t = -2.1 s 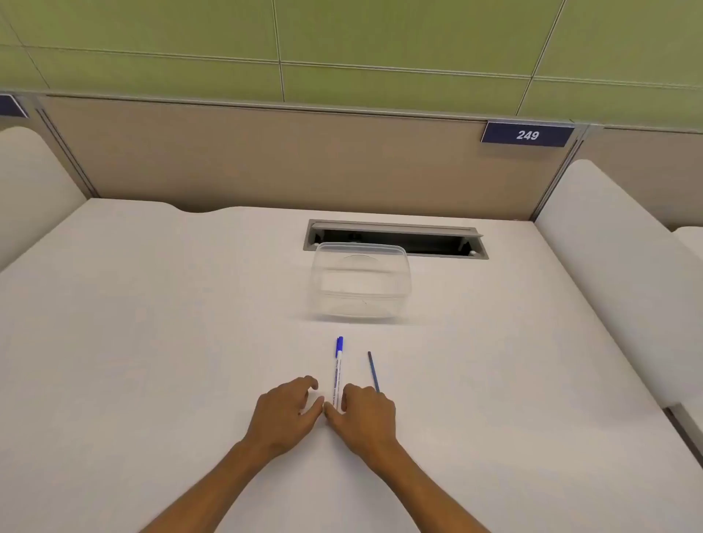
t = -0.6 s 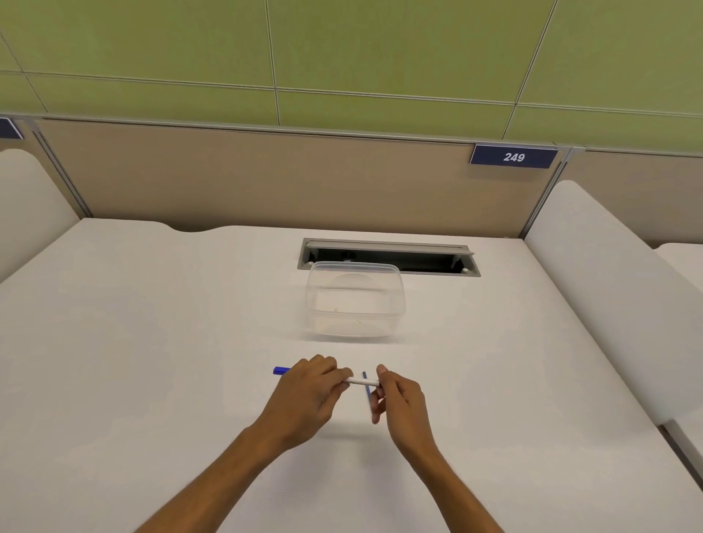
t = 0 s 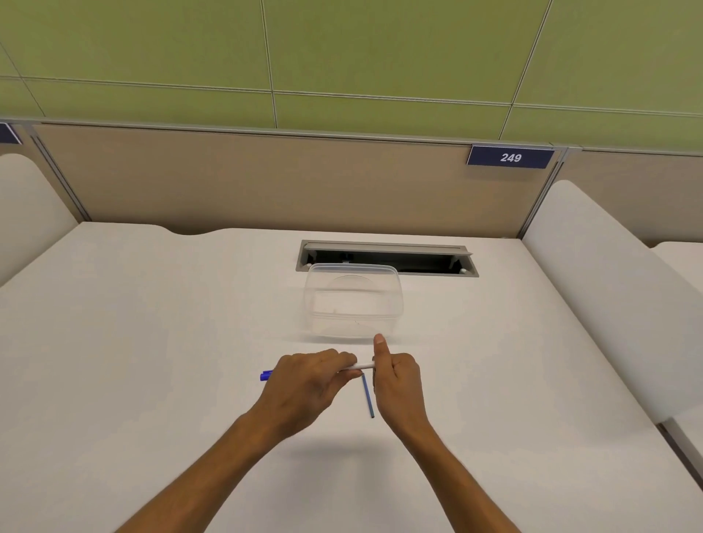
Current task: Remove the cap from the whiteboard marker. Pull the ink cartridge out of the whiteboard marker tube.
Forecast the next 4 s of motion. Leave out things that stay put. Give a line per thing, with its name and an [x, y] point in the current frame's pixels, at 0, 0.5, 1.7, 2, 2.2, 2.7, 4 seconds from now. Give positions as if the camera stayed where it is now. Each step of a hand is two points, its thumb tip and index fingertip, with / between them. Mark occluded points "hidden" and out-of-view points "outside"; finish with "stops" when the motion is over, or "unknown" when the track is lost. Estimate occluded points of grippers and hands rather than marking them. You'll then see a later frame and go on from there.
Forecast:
white whiteboard marker with blue cap: [324, 370] [336, 367] [321, 334] [319, 337] [328, 336] [316, 336] [313, 330]
left hand: [358, 371]/[353, 367] [362, 367]/[356, 384] [359, 342]/[356, 331] [356, 343]/[349, 339] [357, 333]/[350, 352] [350, 346]/[347, 336] [350, 337]/[339, 337]
right hand: [377, 335]/[388, 381] [381, 331]/[395, 379] [382, 300]/[389, 355] [378, 302]/[381, 353] [383, 295]/[392, 349] [375, 301]/[387, 355] [378, 298]/[386, 356]

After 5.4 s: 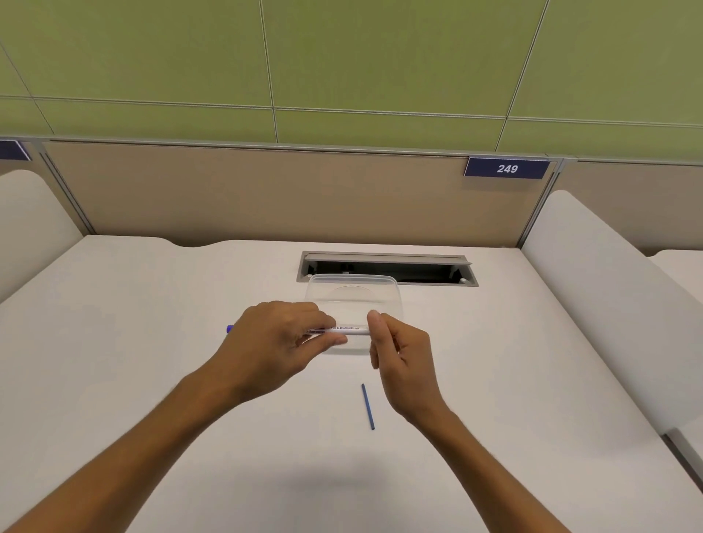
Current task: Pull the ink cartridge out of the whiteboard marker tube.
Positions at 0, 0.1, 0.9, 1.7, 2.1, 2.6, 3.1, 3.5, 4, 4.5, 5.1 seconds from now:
white whiteboard marker with blue cap: [306, 330] [306, 328] [313, 330] [318, 339] [304, 333] [306, 334] [302, 335] [300, 336] stops
left hand: [342, 338]/[333, 339] [339, 338]/[328, 336] [341, 333]/[330, 343] [335, 342]/[326, 359] [329, 340]/[327, 340] [327, 335]/[327, 341] [327, 339]/[326, 343] [324, 340]/[323, 345] [328, 343]/[323, 349] stops
right hand: [373, 310]/[379, 354] [372, 313]/[377, 357] [378, 314]/[374, 346] [374, 327]/[370, 339] [373, 316]/[369, 359] [368, 329]/[362, 341] [366, 325]/[360, 351] [363, 341]/[360, 345] [366, 331]/[362, 357] [377, 320]/[366, 359] [361, 345]/[359, 347]

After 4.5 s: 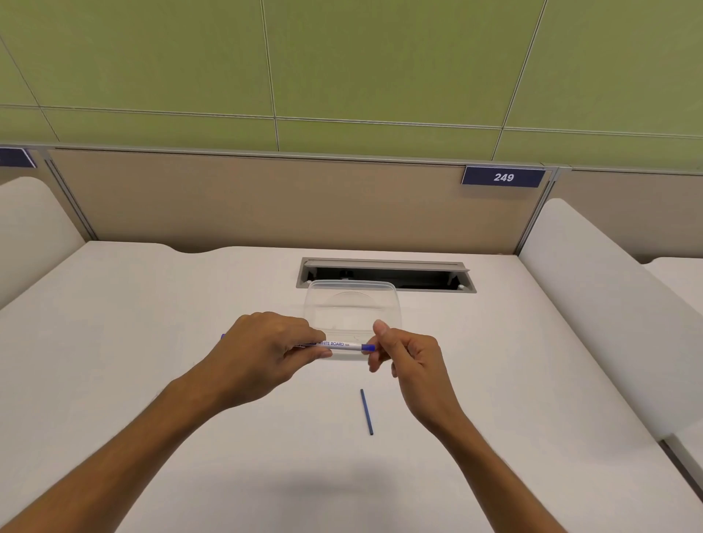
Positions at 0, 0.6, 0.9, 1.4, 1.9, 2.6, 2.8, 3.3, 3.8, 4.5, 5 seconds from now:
white whiteboard marker with blue cap: [302, 344] [300, 344] [299, 342] [295, 342] [298, 344] [297, 348] [295, 349] [298, 348] [299, 353] [297, 363] [297, 354]
left hand: [326, 347]/[319, 355] [324, 346]/[319, 353] [322, 346]/[322, 350] [318, 346]/[319, 350] [322, 345]/[324, 350] [321, 351]/[323, 353] [319, 350]/[321, 356] [322, 351]/[324, 353] [325, 356]/[323, 360] [357, 360]/[373, 345] [343, 346]/[350, 359]
right hand: [376, 324]/[364, 363] [359, 348]/[358, 350] [364, 330]/[358, 366] [355, 340]/[351, 347] [357, 336]/[354, 355] [356, 335]/[354, 362] [352, 345]/[351, 353] [358, 334]/[358, 363] [359, 329]/[363, 374] [362, 324]/[372, 378] [359, 323]/[359, 358]

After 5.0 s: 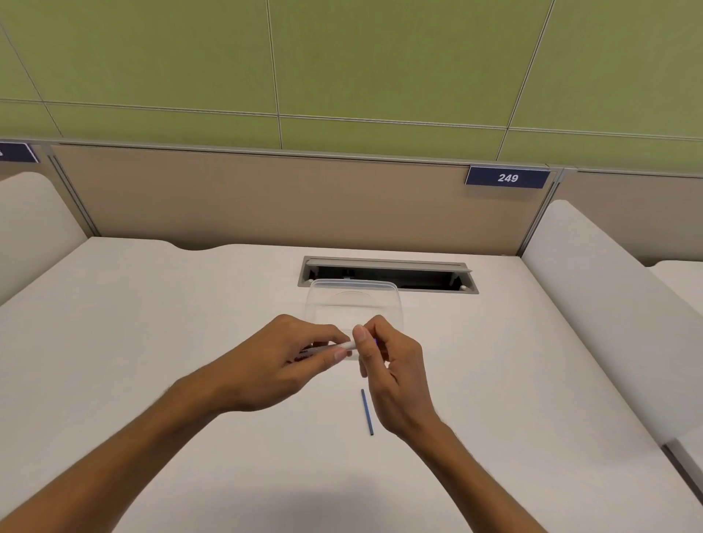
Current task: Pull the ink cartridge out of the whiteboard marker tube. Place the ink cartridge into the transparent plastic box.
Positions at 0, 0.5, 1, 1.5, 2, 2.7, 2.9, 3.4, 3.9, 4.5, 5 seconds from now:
white whiteboard marker with blue cap: [299, 354] [283, 348] [281, 341] [278, 342] [280, 344] [280, 348] [275, 348] [271, 348] [260, 354] [255, 359] [250, 359]
short blue marker end plug: hidden [356, 336] [359, 341] [356, 341] [359, 343] [358, 350] [354, 352] [352, 355] [353, 354] [331, 394] [326, 398]
left hand: [346, 347]/[353, 360] [328, 341]/[332, 352] [327, 341]/[342, 340] [324, 344]/[339, 342] [327, 347]/[342, 345] [325, 352]/[334, 351] [321, 351]/[328, 353] [317, 352]/[322, 356] [303, 355]/[311, 360] [296, 359]/[304, 362] [291, 359]/[299, 362]
right hand: [362, 324]/[361, 359] [360, 334]/[353, 341] [363, 327]/[359, 355] [354, 342]/[354, 341] [360, 333]/[353, 357] [359, 339]/[351, 357] [356, 351]/[354, 353] [361, 359]/[359, 351] [368, 370]/[364, 368] [335, 407]/[337, 411] [330, 413]/[336, 424]

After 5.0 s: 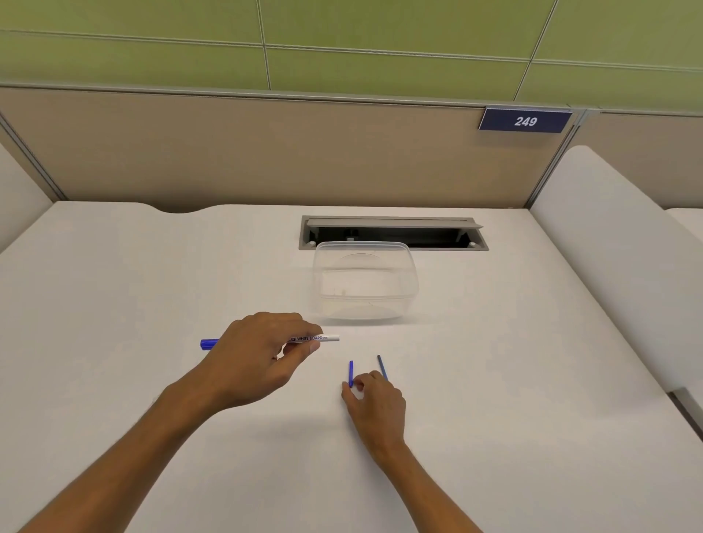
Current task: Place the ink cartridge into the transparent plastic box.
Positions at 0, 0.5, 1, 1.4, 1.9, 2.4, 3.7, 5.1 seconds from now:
white whiteboard marker with blue cap: [270, 342] [263, 344] [285, 356] [321, 351] [342, 335] [335, 342] [332, 333] [324, 375]
left hand: [316, 339]/[325, 341] [310, 341]/[319, 343] [330, 354]/[328, 363] [312, 347]/[316, 349] [283, 344]/[266, 305] [274, 412]/[261, 380] [274, 415]/[261, 380] [313, 391]/[306, 359]
right hand: [349, 381]/[355, 392] [348, 375]/[356, 375] [342, 362]/[337, 345] [359, 359]/[356, 345] [343, 363]/[343, 361] [321, 363]/[321, 362] [325, 351]/[327, 349] [339, 364]/[335, 376]

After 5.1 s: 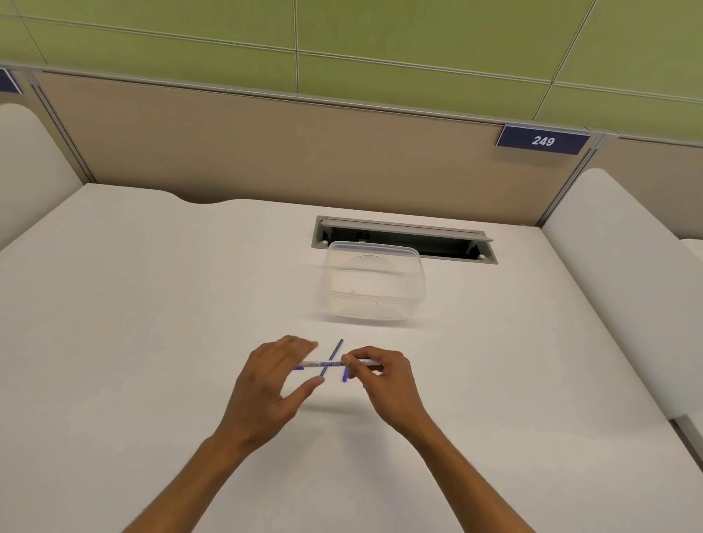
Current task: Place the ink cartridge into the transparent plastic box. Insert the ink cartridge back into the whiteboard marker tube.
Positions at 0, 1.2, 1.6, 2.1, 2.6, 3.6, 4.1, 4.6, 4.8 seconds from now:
white whiteboard marker with blue cap: [330, 364] [262, 371] [272, 366] [281, 363] [288, 366] [313, 367] [325, 365] [335, 371] [338, 373]
thin dark blue ink cartridge: [332, 357] [326, 357] [348, 297] [365, 281] [365, 273] stops
thin dark blue ink cartridge: hidden hidden [386, 375] [386, 375] [386, 375] [396, 356] [399, 369] [395, 360] [393, 354]
left hand: [318, 378]/[313, 348] [256, 379]/[258, 371] [268, 372]/[269, 367] [279, 366]/[279, 364] [288, 369]/[286, 366] [310, 370]/[312, 366] [320, 369]/[324, 363] [331, 378]/[335, 372] [334, 380]/[338, 373]
right hand: [344, 355]/[340, 366] [339, 347]/[333, 350] [358, 295]/[355, 296] [375, 259]/[377, 251] [395, 339]/[397, 334] [405, 372]/[402, 369] [412, 376]/[408, 374] [409, 359]/[401, 352] [408, 350]/[411, 347]

